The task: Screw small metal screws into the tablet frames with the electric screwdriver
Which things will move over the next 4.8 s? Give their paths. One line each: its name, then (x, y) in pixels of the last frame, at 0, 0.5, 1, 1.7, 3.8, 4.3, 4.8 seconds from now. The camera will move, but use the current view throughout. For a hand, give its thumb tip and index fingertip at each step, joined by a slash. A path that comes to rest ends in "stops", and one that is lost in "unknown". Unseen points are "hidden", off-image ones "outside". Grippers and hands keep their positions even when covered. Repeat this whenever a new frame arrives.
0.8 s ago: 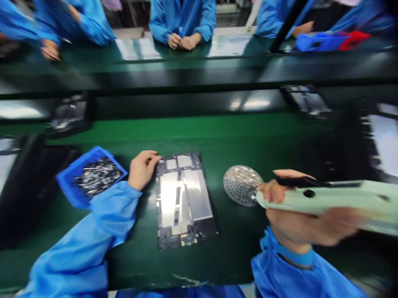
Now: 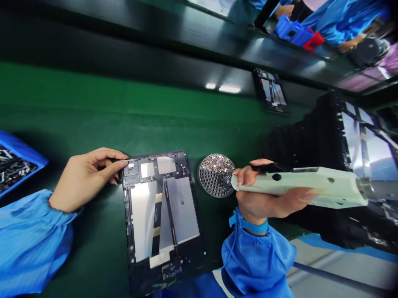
white electric screwdriver: (302, 185) (295, 184) (227, 173) (70, 148) hidden hidden (321, 201)
left hand: (131, 162)/(126, 161) (130, 164)/(127, 162) (127, 165)/(130, 166) (125, 166)/(132, 168) unknown
right hand: (319, 196)/(254, 166) (311, 191)/(251, 165) unknown

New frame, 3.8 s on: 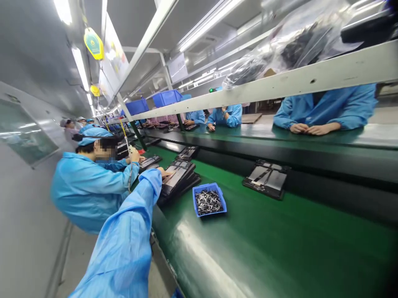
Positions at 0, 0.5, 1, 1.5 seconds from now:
black tablet frame with silver panels: hidden hidden (244, 223) (277, 270)

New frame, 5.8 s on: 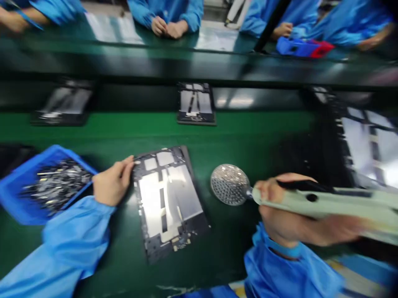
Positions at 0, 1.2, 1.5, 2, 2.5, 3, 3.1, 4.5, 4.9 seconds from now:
white electric screwdriver: (330, 207) (294, 182) (296, 182) (294, 181) (218, 172) (123, 162) (122, 162) hidden (395, 243)
black tablet frame with silver panels: (169, 201) (186, 220) (186, 220) (186, 220) (186, 220) (186, 220) (186, 220) hidden (77, 106)
black tablet frame with silver panels: (197, 103) (197, 103) (197, 103) (197, 103) (197, 103) (197, 103) (197, 103) (197, 103) (193, 128)
left hand: (134, 165)/(133, 160) (152, 173)/(152, 172) (152, 174)/(152, 172) (151, 173)/(152, 171) (151, 174)/(153, 175) (153, 175)/(156, 176) (154, 175)/(157, 176) unknown
right hand: (378, 230)/(285, 183) (310, 187)/(258, 170) (319, 190)/(259, 169) (312, 187)/(257, 168) unknown

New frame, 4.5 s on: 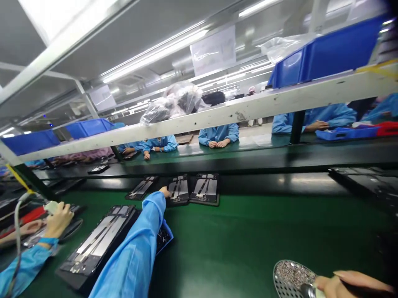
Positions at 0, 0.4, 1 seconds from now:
black tablet frame with silver panels: (205, 189) (210, 204) (221, 235)

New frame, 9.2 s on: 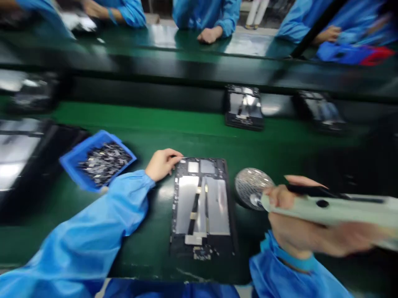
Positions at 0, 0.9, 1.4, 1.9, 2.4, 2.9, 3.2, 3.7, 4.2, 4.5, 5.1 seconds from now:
white electric screwdriver: (333, 213) (333, 198) (319, 193) (297, 186) (190, 152) (184, 153) (192, 152) (198, 154) (210, 152) stops
left hand: (181, 160)/(183, 161) (189, 170)/(185, 168) (187, 170)/(184, 168) (185, 170)/(187, 171) (184, 170)/(187, 174) (184, 171)/(188, 174) (184, 170)/(188, 174) (184, 169)/(189, 166) (190, 180)/(191, 175) (188, 176)/(190, 178) (191, 176)/(191, 179)
right hand: (369, 235)/(292, 186) (352, 208)/(285, 182) (329, 200)/(277, 180) (358, 204)/(261, 168) (194, 150)/(176, 151) (186, 149)/(173, 153) (201, 152)/(178, 153) (214, 154)/(180, 152) (229, 149)/(185, 147) (235, 154)/(185, 149) (232, 153)/(183, 150)

